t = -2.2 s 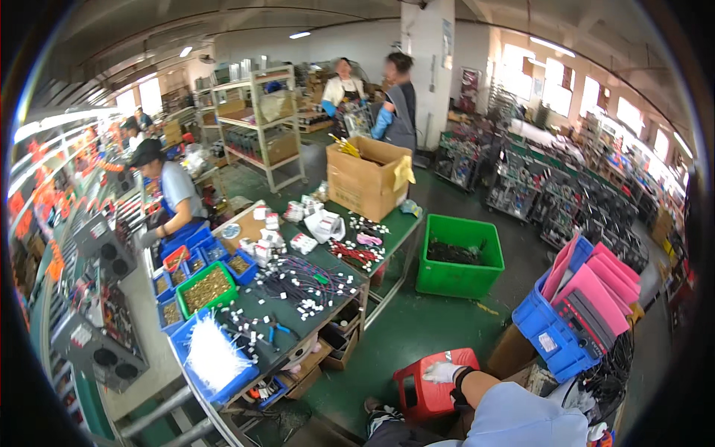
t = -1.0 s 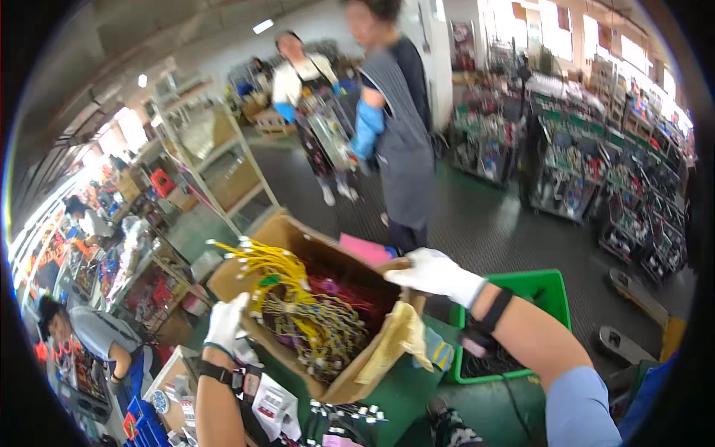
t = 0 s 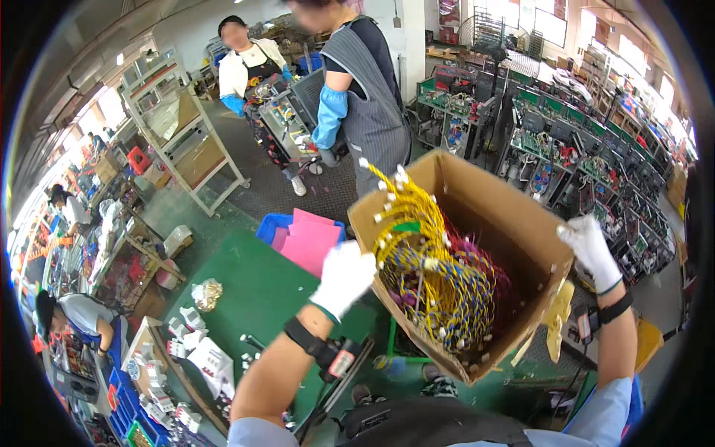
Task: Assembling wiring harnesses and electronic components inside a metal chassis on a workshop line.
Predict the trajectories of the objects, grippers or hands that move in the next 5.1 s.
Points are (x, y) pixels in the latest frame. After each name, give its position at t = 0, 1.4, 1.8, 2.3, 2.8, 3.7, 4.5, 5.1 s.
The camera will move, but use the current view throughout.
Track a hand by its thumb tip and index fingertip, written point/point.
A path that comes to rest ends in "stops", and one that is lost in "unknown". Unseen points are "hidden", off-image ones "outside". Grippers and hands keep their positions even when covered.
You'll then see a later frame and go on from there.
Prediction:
cardboard box of coloured wires: (460, 266) (402, 322) stops
clear bag of brass parts: (207, 294) (207, 294) (207, 294) (207, 294) (214, 292) (205, 344) (223, 357) (237, 367)
bunch of short black wires with white connectors: (255, 353) (255, 353) (262, 377) (260, 396) (259, 393) (258, 387) stops
left hand: (371, 261)/(363, 263) outside (293, 354)/(277, 346) (222, 381)/(220, 380) (207, 297)/(194, 284) (165, 333)/(167, 328) (232, 343)/(222, 327) (257, 435)/(237, 426)
right hand: (559, 229)/(571, 241) (281, 354)/(251, 339) (394, 277)/(385, 267) (348, 332)/(348, 321) (223, 273)/(215, 265) (323, 278)/(321, 265) (233, 25)/(200, 7) (337, 282)/(332, 270)

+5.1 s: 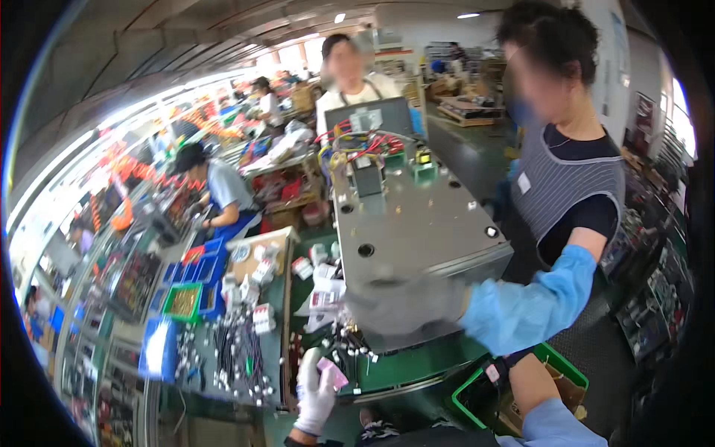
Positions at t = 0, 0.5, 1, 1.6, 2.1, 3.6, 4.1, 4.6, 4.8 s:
left hand: (325, 374)/(316, 357) (338, 446)/(333, 442) (315, 430)/(314, 428) (376, 299)/(368, 273) (401, 297)/(391, 284) outside outside outside outside
right hand: (485, 307)/(484, 297) (481, 274)/(471, 276) (500, 270)/(501, 257) (491, 410)/(492, 402) (494, 414)/(487, 404) (473, 414)/(473, 403) (435, 401)/(434, 382) (490, 393)/(492, 394) (479, 401)/(484, 402)

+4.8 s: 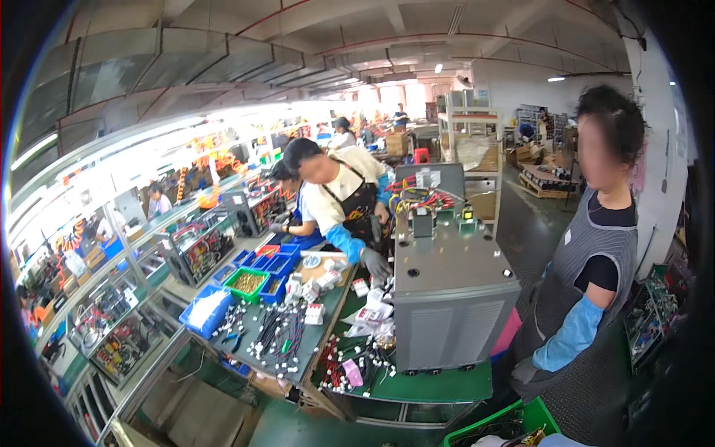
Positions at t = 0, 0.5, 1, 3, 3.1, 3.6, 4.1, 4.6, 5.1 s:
left hand: outside outside (268, 412)/(264, 407) (348, 346)/(356, 342) (347, 345)/(354, 342) (338, 343)/(347, 341) unknown
right hand: (472, 446)/outside outside (489, 430)/(490, 432) (418, 431)/(423, 430) (420, 435)/(425, 434) outside outside outside outside

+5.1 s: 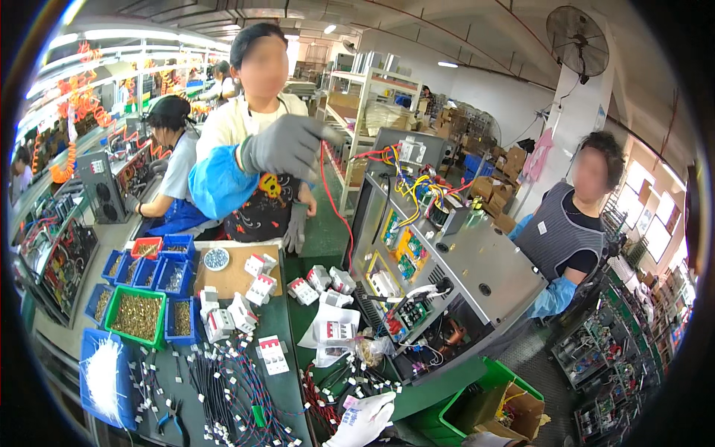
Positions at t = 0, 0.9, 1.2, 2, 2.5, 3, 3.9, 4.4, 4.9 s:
left hand: (390, 413)/(394, 398) (397, 399)/(398, 386) (417, 395)/(417, 383) (421, 400)/(421, 389) (421, 399)/(422, 389) (425, 397)/(425, 387) (421, 399)/(422, 389) (364, 428)/(365, 419) outside
right hand: (467, 446)/(466, 446) (445, 436)/(443, 438) (451, 435)/(448, 438) (455, 433)/(452, 437) (455, 434)/(452, 438) (451, 434)/(449, 438) (454, 437)/(451, 439) (467, 443)/(467, 441) (469, 415)/(465, 410)

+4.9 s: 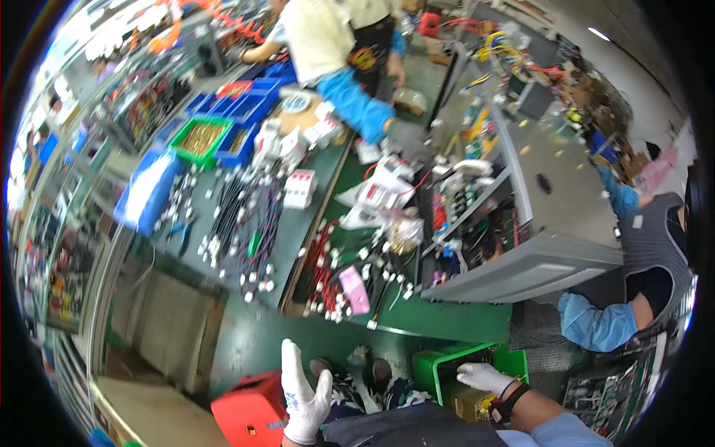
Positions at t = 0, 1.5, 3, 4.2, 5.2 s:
blue and yellow cloth glove: (359, 358) (327, 372) (394, 258) stops
left hand: (319, 375)/(286, 348) (298, 417)/(288, 406) (265, 230)/(275, 226) (262, 223)/(271, 220) (263, 224)/(272, 221)
right hand: (457, 379)/(458, 371) (354, 395)/(349, 377) (351, 445)/outside (333, 394)/(344, 400) (338, 396)/(347, 404)

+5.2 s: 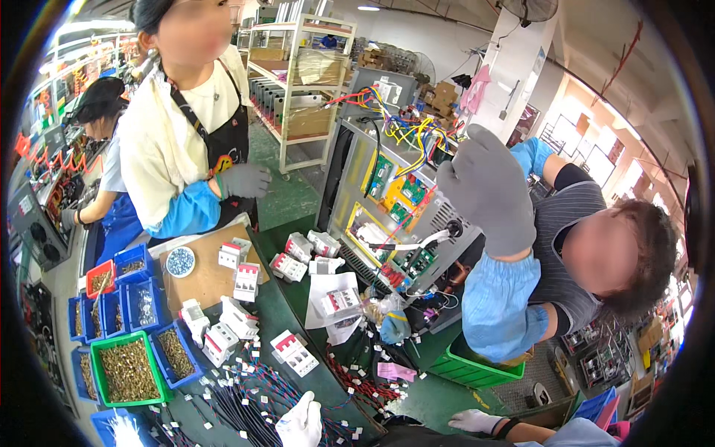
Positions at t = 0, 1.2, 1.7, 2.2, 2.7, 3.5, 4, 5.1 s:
left hand: (314, 407)/(310, 397) (317, 404)/(312, 395) (317, 405)/(313, 395) (322, 405)/(319, 395) (326, 405)/(320, 395) (337, 405)/(330, 393) (354, 398)/(348, 389) (332, 400)/(315, 381)
right hand: (449, 424)/(453, 421) (450, 426)/(447, 423) (444, 427)/(439, 426) (441, 425)/(442, 427) (427, 418)/(426, 419) (417, 415)/(416, 410) (425, 409)/(428, 411) (434, 411)/(435, 410)

